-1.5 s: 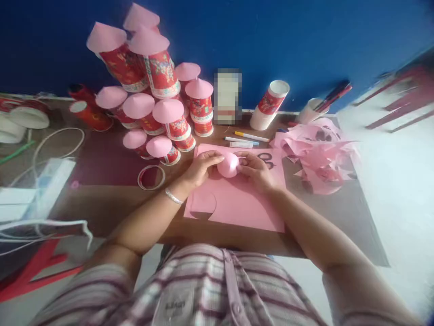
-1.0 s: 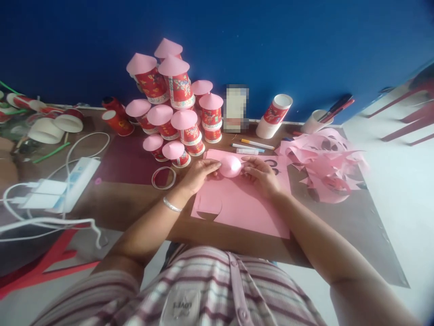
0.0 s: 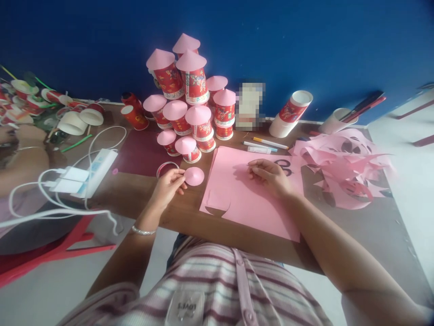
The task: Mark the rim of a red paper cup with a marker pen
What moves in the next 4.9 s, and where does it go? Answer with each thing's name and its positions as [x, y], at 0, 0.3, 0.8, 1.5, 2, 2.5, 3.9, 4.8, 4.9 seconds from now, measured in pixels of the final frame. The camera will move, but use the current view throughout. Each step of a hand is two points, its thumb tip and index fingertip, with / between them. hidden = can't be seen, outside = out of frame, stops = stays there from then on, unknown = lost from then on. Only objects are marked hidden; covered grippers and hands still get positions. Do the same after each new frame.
red patterned paper cup: [295, 106] [295, 106] [295, 106] [295, 106] [295, 106] [288, 110] [321, 109] [241, 172] [240, 171]
left hand: [190, 177]/[184, 174] [185, 178]/[181, 171] [186, 179]/[183, 169] [211, 180]/[215, 175] [273, 152]/[273, 132] [290, 129]/[287, 111] [278, 122]/[279, 109] [247, 182]/[244, 162] [246, 180]/[243, 166]
right hand: [250, 168]/[249, 166] [250, 168]/[249, 166] [250, 168]/[248, 167] [248, 168]/[247, 167] [289, 121]/[293, 111] [284, 111]/[284, 93] [315, 116]/[337, 71] [242, 185]/[239, 162] [241, 183]/[238, 163]

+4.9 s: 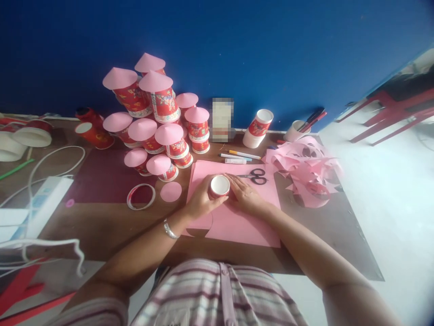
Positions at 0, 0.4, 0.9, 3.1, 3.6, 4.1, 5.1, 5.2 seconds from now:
red patterned paper cup: [219, 187] [216, 184] [206, 179] hidden [217, 182] [218, 184] [222, 188] [222, 188]
black-handled scissors: [254, 177] [254, 177] [268, 181] [265, 185] stops
left hand: [227, 194]/[223, 180] [225, 190]/[219, 180] [215, 183]/[203, 170] unknown
right hand: [223, 196]/[218, 177] [233, 184]/[233, 186] [233, 184]/[224, 176] [226, 226]/[225, 231] [235, 182]/[231, 185] [242, 160]/[237, 157] [249, 157]/[244, 155] [251, 156]/[246, 156]

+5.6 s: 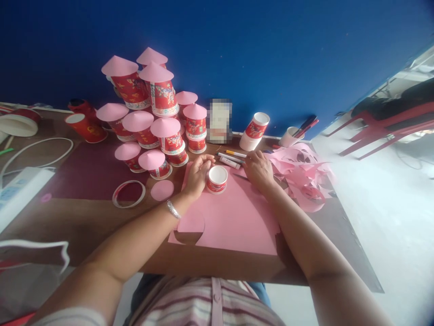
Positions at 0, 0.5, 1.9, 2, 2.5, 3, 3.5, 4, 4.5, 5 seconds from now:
red patterned paper cup: [217, 179] [217, 179] [217, 179] [217, 179] [217, 179] [217, 179] [218, 188] [218, 186] [225, 180] [229, 172]
white marker with green end: [232, 158] [232, 156] [254, 150] [259, 159] [241, 164] [242, 161] [231, 175] [225, 176] [239, 168] [249, 162]
left hand: [213, 160]/[211, 160] [212, 160]/[210, 159] [214, 157]/[213, 149] [217, 159]/[216, 150] [227, 166]/[224, 166] [223, 163]/[220, 168] [219, 168]/[223, 169] [217, 170]/[222, 169] [219, 163]/[220, 163] [238, 183]/[232, 168]
right hand: [245, 161]/[243, 165] [244, 162]/[243, 161] [237, 159]/[238, 160] [237, 157]/[240, 158] [228, 161]/[225, 166] [246, 150]/[240, 159] [225, 194]/[222, 170] [215, 195]/[217, 170] [223, 181]/[232, 159] [235, 174]/[241, 155]

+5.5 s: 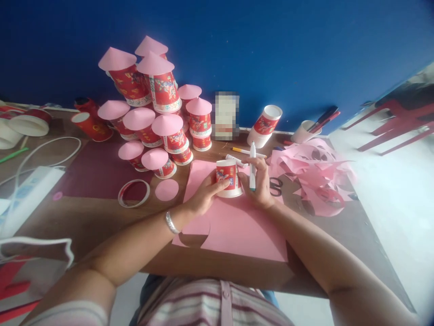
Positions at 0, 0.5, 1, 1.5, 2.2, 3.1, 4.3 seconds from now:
white marker with green end: [253, 168] [262, 169] [250, 185] [263, 189] [262, 217] [264, 212] [260, 211]
left hand: [233, 178]/[239, 172] [227, 175]/[232, 171] [229, 180]/[232, 174] [239, 194]/[237, 166] [238, 192]/[236, 173] [228, 173]/[235, 172] [229, 174]/[234, 174]
right hand: [239, 174]/[244, 161] [257, 164]/[248, 159] [230, 189]/[239, 178] [249, 194]/[241, 180] [238, 204]/[241, 202] [239, 197]/[241, 199] [238, 195]/[239, 200]

